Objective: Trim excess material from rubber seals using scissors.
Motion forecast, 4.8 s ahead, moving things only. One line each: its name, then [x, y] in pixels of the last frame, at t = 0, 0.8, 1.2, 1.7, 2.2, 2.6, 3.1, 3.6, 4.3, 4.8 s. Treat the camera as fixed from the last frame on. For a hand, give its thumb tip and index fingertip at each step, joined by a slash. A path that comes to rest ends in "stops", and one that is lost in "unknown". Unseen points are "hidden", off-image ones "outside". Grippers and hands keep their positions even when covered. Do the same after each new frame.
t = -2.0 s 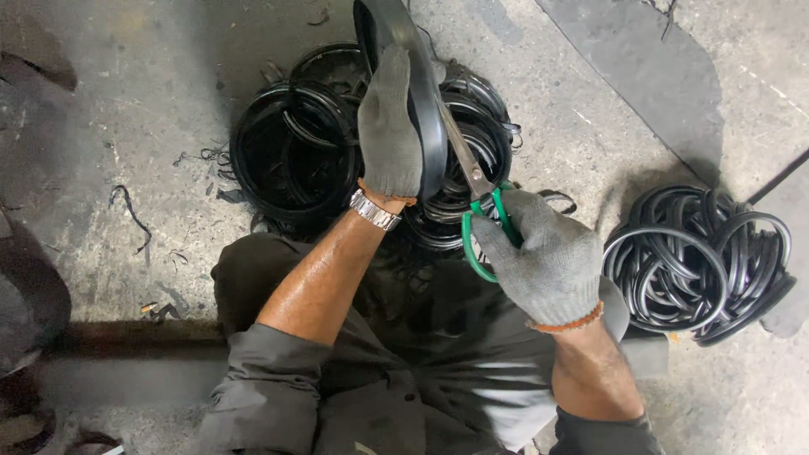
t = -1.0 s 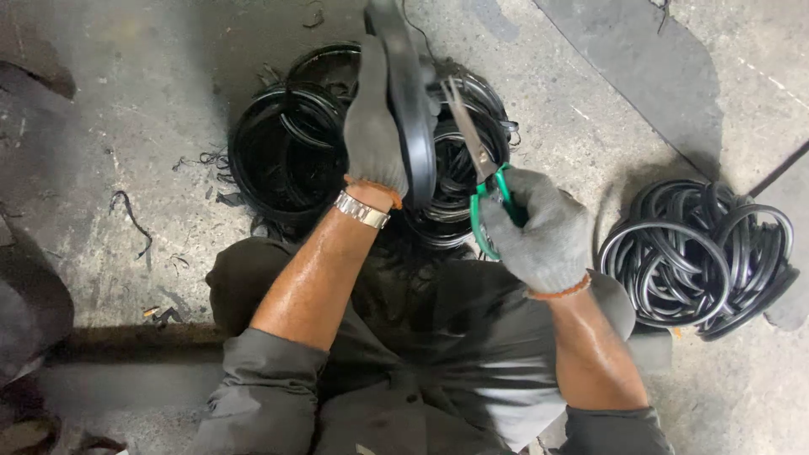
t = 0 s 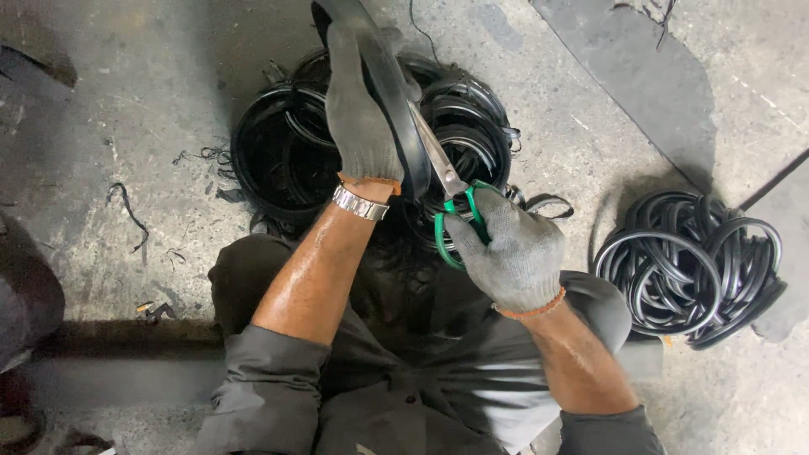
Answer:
black rubber seal ring: [388, 91] [438, 104] [444, 129] [384, 88] [385, 91] [431, 103] [424, 110] [377, 101] [400, 98] [428, 108]
green-handled scissors: [450, 179] [486, 153] [513, 154] [451, 191] [448, 185] [483, 164] [489, 183] [455, 195] [458, 182] [478, 177]
left hand: [334, 39]/[392, 32] [424, 87]/[444, 88] [424, 87]/[444, 83] [340, 46]/[379, 55] [338, 39]/[380, 42] [438, 94]/[432, 56] [379, 42]/[427, 52] [319, 43]/[370, 54] [356, 47]/[406, 66] [429, 87]/[425, 77]
right hand: [447, 218]/[470, 198] [481, 191]/[505, 177] [514, 185]/[532, 172] [453, 227]/[472, 201] [443, 222]/[470, 198] [481, 201]/[505, 183] [496, 212]/[511, 198] [459, 231]/[479, 204] [456, 221]/[470, 199] [476, 213]/[497, 193]

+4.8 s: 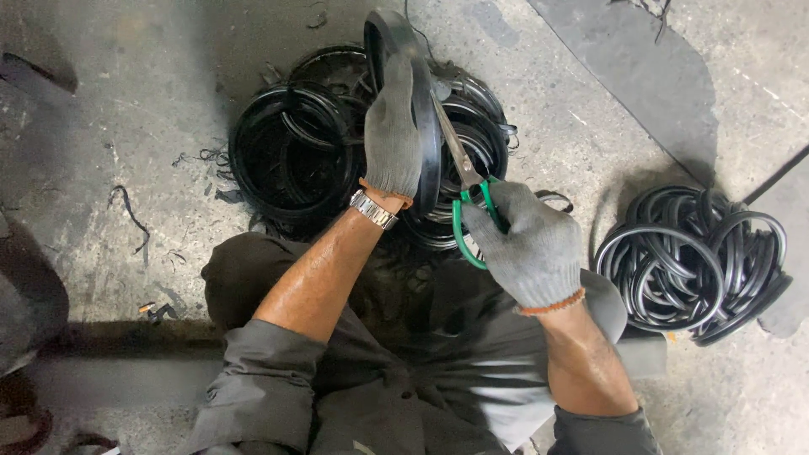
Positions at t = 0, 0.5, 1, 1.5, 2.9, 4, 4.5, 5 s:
black rubber seal ring: [420, 106] [443, 143] [404, 88] [383, 87] [430, 96] [438, 123] [367, 87] [374, 95]
green-handled scissors: [468, 173] [522, 141] [467, 172] [447, 183] [479, 180] [503, 161] [447, 187] [439, 185]
left hand: [419, 85]/[416, 75] [434, 101]/[452, 103] [372, 54]/[408, 74] [341, 61]/[369, 52] [421, 96]/[427, 76] [417, 79]/[445, 90] [319, 56]/[353, 45] [326, 64]/[360, 64]
right hand: [466, 209]/[488, 189] [527, 167]/[544, 163] [471, 208]/[488, 187] [451, 220]/[467, 195] [480, 217]/[496, 202] [511, 193]/[525, 179] [451, 225]/[472, 193] [439, 226]/[460, 196]

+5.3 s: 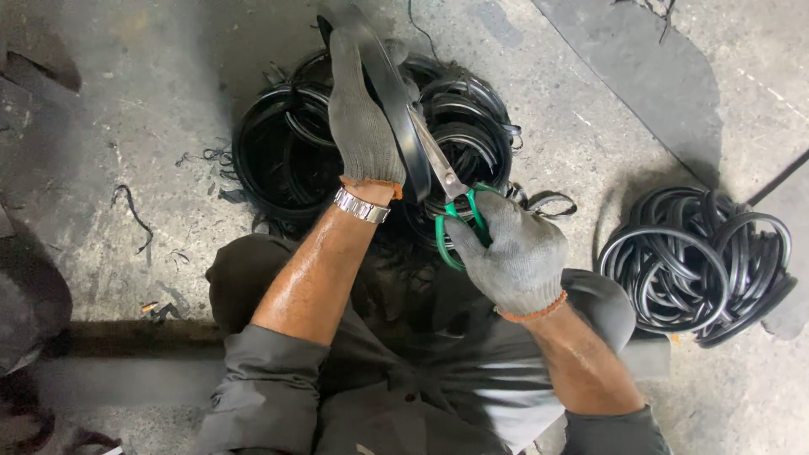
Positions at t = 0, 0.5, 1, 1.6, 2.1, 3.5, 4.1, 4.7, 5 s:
black rubber seal ring: [391, 99] [422, 103] [460, 122] [417, 114] [381, 120] [398, 102] [393, 99] [429, 110] [412, 114]
green-handled scissors: [451, 183] [469, 174] [507, 132] [516, 138] [467, 171] [466, 186] [451, 186] [500, 168] [459, 189]
left hand: [343, 52]/[390, 52] [410, 74]/[401, 60] [464, 135]/[465, 140] [390, 57]/[428, 72] [337, 41]/[371, 44] [347, 47]/[379, 39] [346, 42]/[392, 45] [408, 76]/[436, 66] [374, 46]/[420, 50]
right hand: [448, 225]/[465, 201] [466, 212]/[488, 196] [501, 163]/[528, 161] [511, 169]/[531, 162] [469, 203]/[487, 181] [464, 220]/[482, 190] [446, 223]/[473, 198] [499, 200]/[522, 187] [461, 226]/[482, 203]

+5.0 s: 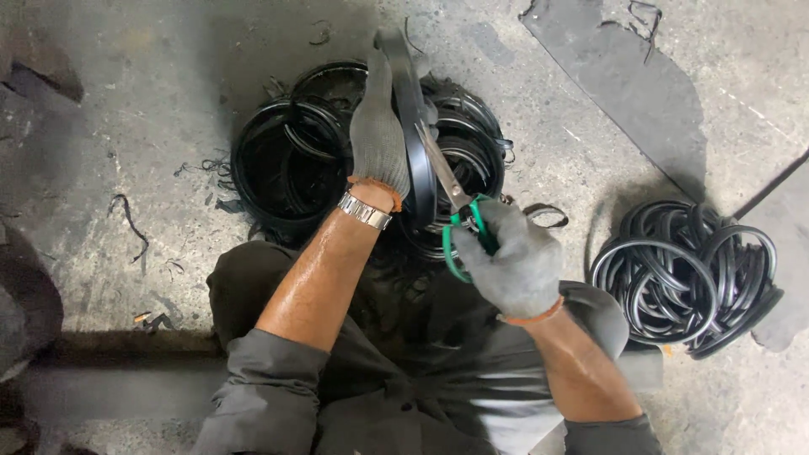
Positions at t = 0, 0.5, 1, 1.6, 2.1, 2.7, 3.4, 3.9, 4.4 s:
black rubber seal ring: [411, 124] [397, 113] [408, 114] [422, 137] [372, 105] [370, 105] [396, 111] [387, 109] [405, 112]
green-handled scissors: [456, 195] [449, 198] [451, 190] [478, 180] [441, 209] [435, 201] [448, 191] [445, 199] [458, 189]
left hand: [376, 59]/[419, 64] [353, 59]/[400, 72] [376, 78]/[411, 93] [400, 91]/[417, 89] [323, 46]/[361, 46] [323, 67]/[351, 69] [358, 54]/[394, 66] [342, 62]/[374, 63] [372, 62]/[404, 72]
right hand: [459, 231]/[478, 209] [443, 236]/[472, 212] [445, 229]/[473, 214] [480, 212]/[498, 200] [441, 241]/[453, 218] [435, 231]/[453, 208] [445, 222]/[461, 204] [442, 232]/[455, 210] [455, 220]/[478, 200]

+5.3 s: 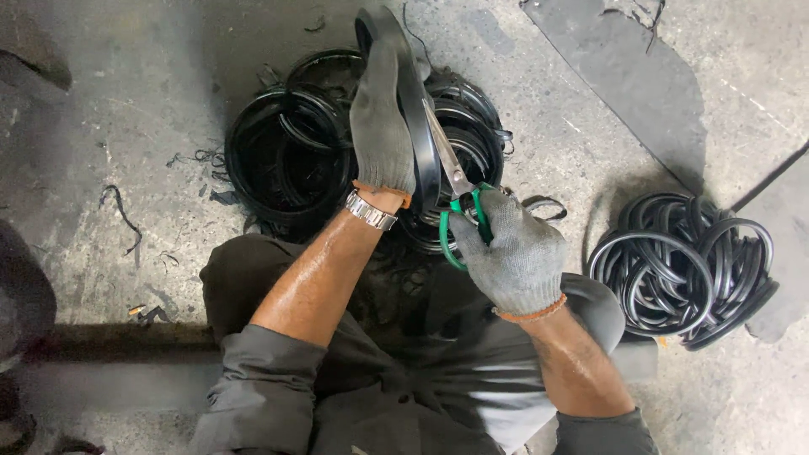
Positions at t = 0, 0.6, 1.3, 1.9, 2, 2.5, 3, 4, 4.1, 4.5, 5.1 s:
black rubber seal ring: [411, 104] [454, 140] [401, 112] [389, 102] [392, 102] [416, 98] [422, 107] [447, 146] [440, 142] [423, 121] [379, 96]
green-handled scissors: [458, 181] [522, 154] [457, 181] [442, 194] [444, 193] [462, 189] [467, 178] [557, 137] [541, 146] [480, 168] [440, 190]
left hand: [387, 60]/[416, 61] [449, 122]/[466, 115] [353, 48]/[404, 67] [346, 62]/[381, 65] [349, 50]/[401, 60] [401, 84]/[398, 68] [414, 89]/[427, 84] [443, 108]/[467, 115] [436, 91]/[463, 120] [400, 76]/[420, 79] [334, 42]/[373, 39]
right hand: [453, 218]/[476, 197] [518, 183]/[541, 181] [456, 218]/[479, 195] [436, 229]/[456, 206] [440, 228]/[460, 206] [456, 222]/[477, 202] [459, 215]/[483, 203] [544, 166]/[575, 167] [532, 173]/[560, 168] [478, 206]/[498, 187] [438, 227]/[452, 199]

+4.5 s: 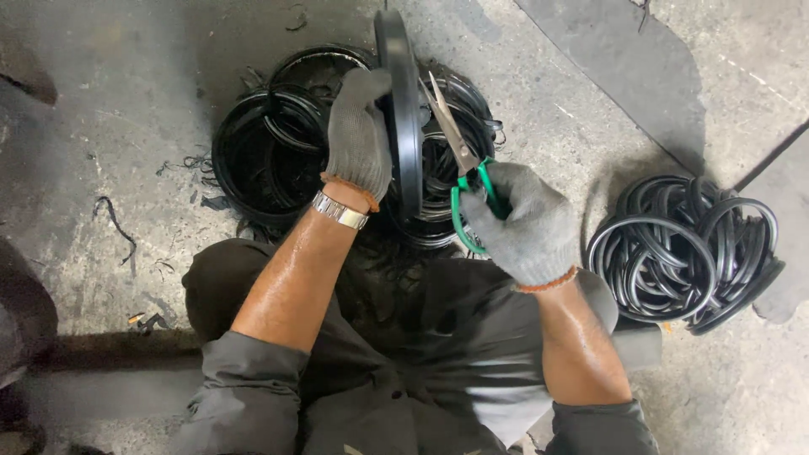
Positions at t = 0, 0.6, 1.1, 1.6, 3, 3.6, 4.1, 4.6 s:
black rubber seal ring: [404, 114] [357, 91] [362, 96] [388, 91] [380, 100] [366, 96] [384, 99] [366, 100]
green-handled scissors: [465, 158] [425, 183] [422, 182] [437, 175] [447, 171] [428, 180] [448, 179] [427, 184]
left hand: [376, 69]/[399, 70] [304, 39]/[346, 33] [308, 45]/[350, 44] [359, 63]/[382, 43] [332, 52]/[380, 55] [313, 55]/[366, 52] [347, 63]/[372, 42] [316, 62]/[368, 57]
right hand: [465, 198]/[485, 176] [426, 221]/[438, 192] [418, 223]/[445, 200] [434, 213]/[448, 190] [448, 209]/[463, 184] [422, 218]/[440, 199] [448, 213]/[468, 191] [428, 221]/[443, 196]

